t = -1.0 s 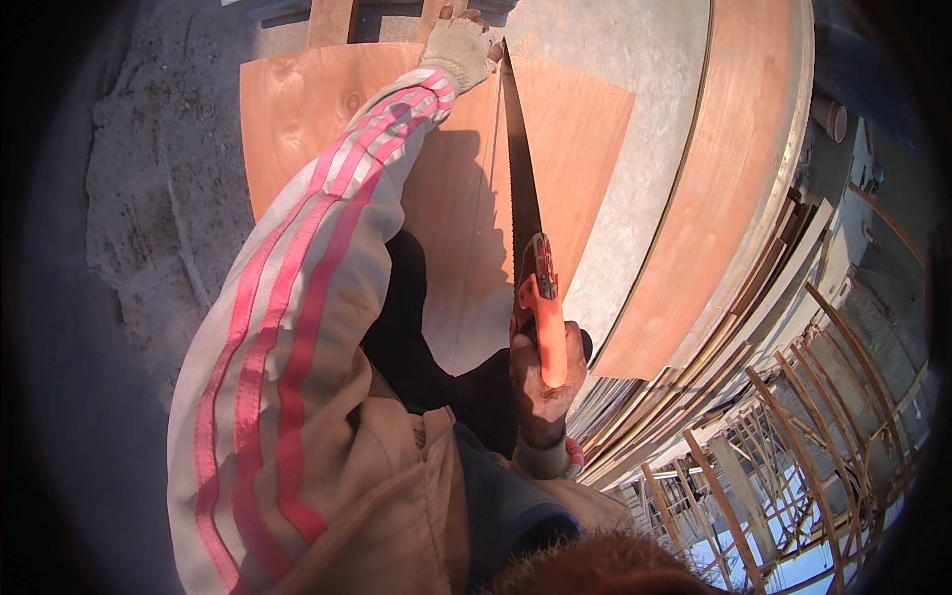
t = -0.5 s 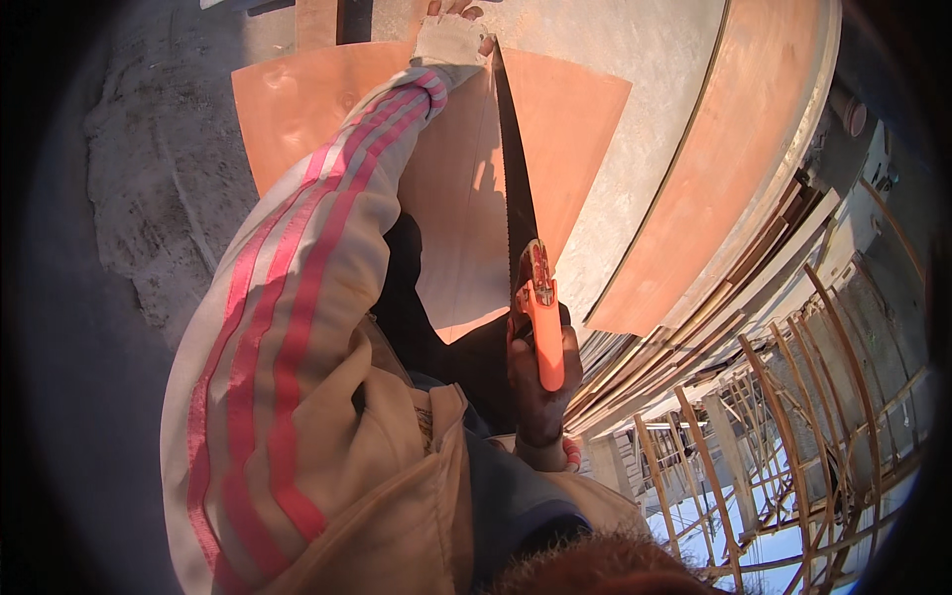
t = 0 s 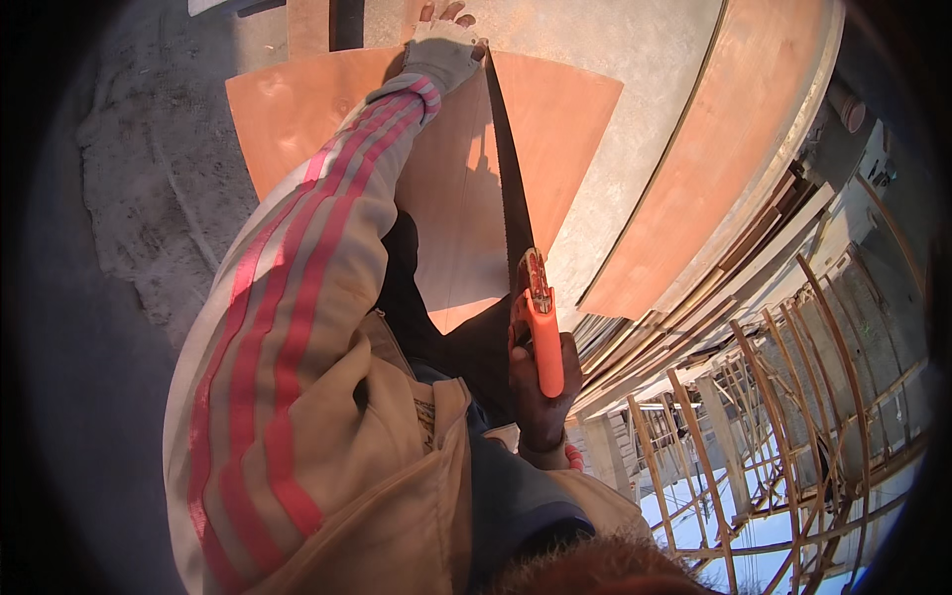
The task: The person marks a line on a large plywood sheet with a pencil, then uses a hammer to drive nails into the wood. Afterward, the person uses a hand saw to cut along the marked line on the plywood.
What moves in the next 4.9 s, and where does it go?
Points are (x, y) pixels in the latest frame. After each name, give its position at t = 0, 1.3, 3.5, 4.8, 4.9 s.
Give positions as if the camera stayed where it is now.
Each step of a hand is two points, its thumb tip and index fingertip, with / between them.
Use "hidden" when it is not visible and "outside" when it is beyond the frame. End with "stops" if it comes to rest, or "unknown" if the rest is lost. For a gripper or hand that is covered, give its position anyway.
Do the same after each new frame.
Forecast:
hand saw with orange handle: (522, 242) (509, 161) (497, 143) (498, 168) (509, 139)
left hand: (482, 38)/(468, 25) (484, 45)/(472, 38) (462, 34)/(458, 16) (461, 53)/(459, 37) (476, 59)/(475, 41)
right hand: (520, 326)/(530, 307) (509, 253)/(516, 244) (480, 220)/(493, 221) (491, 245)/(498, 241) (492, 225)/(501, 220)

